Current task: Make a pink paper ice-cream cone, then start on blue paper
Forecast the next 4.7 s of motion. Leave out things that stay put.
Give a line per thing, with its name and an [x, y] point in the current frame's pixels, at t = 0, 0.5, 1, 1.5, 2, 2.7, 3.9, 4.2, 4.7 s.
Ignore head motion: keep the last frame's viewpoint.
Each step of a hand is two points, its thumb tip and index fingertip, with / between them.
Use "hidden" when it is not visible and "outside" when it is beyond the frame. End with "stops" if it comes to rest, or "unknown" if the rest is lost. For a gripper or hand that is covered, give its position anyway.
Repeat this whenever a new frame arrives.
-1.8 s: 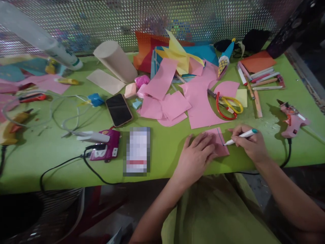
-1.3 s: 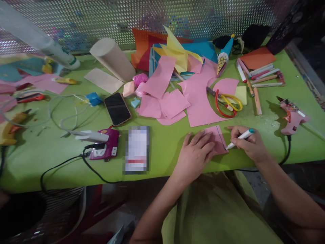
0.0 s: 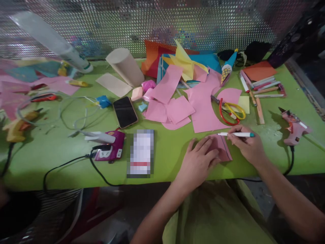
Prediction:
white marker with teal end: [237, 134] [236, 135] [236, 135] [238, 138] [241, 146] [248, 148] [232, 137] [233, 140] [236, 147]
left hand: [220, 160]/[218, 154] [220, 160]/[219, 153] [220, 159]/[219, 152] [218, 157]/[217, 152] [217, 156]/[218, 151] [218, 157]/[217, 152] [208, 161]/[210, 155] stops
right hand: [228, 134]/[229, 134] [228, 134]/[228, 134] [228, 134]/[229, 134] [229, 137]/[231, 139] [231, 146]/[234, 151] [236, 146]/[238, 149] [226, 137]/[226, 137] [227, 140]/[227, 141] [229, 147]/[230, 150]

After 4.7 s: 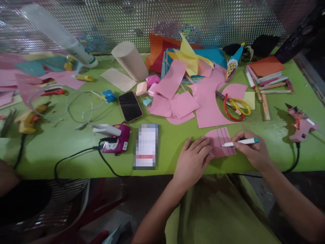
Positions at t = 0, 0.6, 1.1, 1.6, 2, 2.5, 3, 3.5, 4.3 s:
white marker with teal end: [241, 142] [245, 152] [237, 133] [232, 132] [232, 131] [235, 138] [238, 149] [240, 153] [231, 132]
right hand: [233, 142]/[234, 145] [237, 152]/[238, 154] [231, 134]/[231, 133] [226, 132]/[227, 131] [226, 131]/[227, 132] [228, 137]/[229, 139] [231, 148]/[232, 151] [233, 152]/[234, 156] [224, 132]/[226, 132]

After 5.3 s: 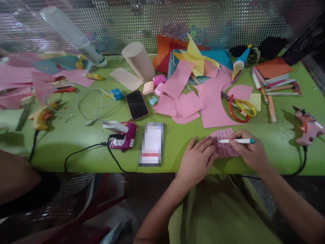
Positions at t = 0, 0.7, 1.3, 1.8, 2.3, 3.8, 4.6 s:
white marker with teal end: [237, 141] [240, 154] [239, 137] [231, 134] [230, 135] [235, 154] [227, 138]
left hand: [217, 155]/[217, 151] [216, 154]/[218, 147] [216, 157]/[215, 154] [212, 160]/[212, 155] [212, 160]/[213, 155] [212, 158]/[213, 155] [210, 163]/[211, 156]
right hand: [230, 140]/[231, 142] [233, 153]/[233, 157] [233, 137]/[233, 137] [225, 134]/[226, 134] [225, 134]/[225, 134] [228, 152]/[230, 155] [221, 138]/[221, 137]

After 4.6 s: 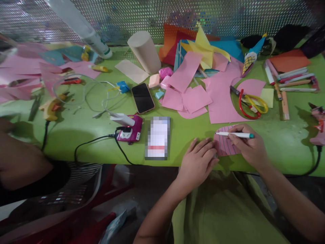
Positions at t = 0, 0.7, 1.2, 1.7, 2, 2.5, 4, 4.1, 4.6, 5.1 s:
white marker with teal end: [236, 134] [238, 144] [240, 152] [241, 154] [249, 141] [239, 135] [253, 134] [256, 134] [261, 134] [261, 134]
right hand: [229, 134]/[230, 133] [231, 143]/[232, 146] [233, 151]/[233, 154] [234, 152]/[234, 156] [241, 141]/[239, 140] [233, 134]/[234, 134] [247, 133]/[248, 134] [249, 132]/[250, 133] [255, 131]/[256, 132] [255, 131]/[256, 132]

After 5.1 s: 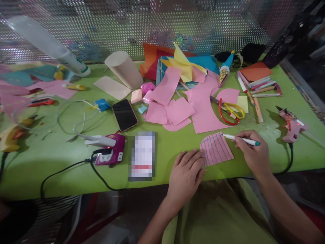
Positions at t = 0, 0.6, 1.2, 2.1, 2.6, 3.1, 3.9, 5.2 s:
white marker with teal end: [241, 139] [234, 146] [219, 150] [231, 147] [242, 144] [244, 144] [222, 155] [243, 148]
right hand: [236, 137]/[237, 138] [228, 145]/[229, 145] [215, 151]/[214, 149] [226, 147]/[226, 146] [236, 143]/[237, 144] [239, 142]/[240, 143] [217, 156]/[217, 154] [237, 147]/[237, 148]

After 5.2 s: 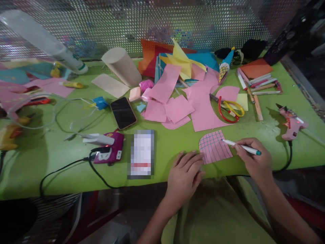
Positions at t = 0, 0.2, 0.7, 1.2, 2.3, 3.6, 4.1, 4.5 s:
white marker with teal end: [242, 146] [244, 146] [244, 146] [231, 156] [235, 154] [247, 150] [229, 162] [222, 163]
left hand: [202, 170]/[206, 163] [201, 170]/[206, 162] [202, 172]/[206, 163] [205, 175]/[206, 166] [204, 174]/[206, 166] [203, 177]/[207, 168] [207, 182]/[207, 172] [207, 181]/[207, 172]
right hand: [236, 145]/[236, 146] [238, 145]/[239, 145] [239, 144]/[240, 145] [225, 155]/[226, 154] [229, 154]/[230, 153] [241, 148]/[242, 149] [224, 162]/[224, 160] [218, 163]/[217, 162]

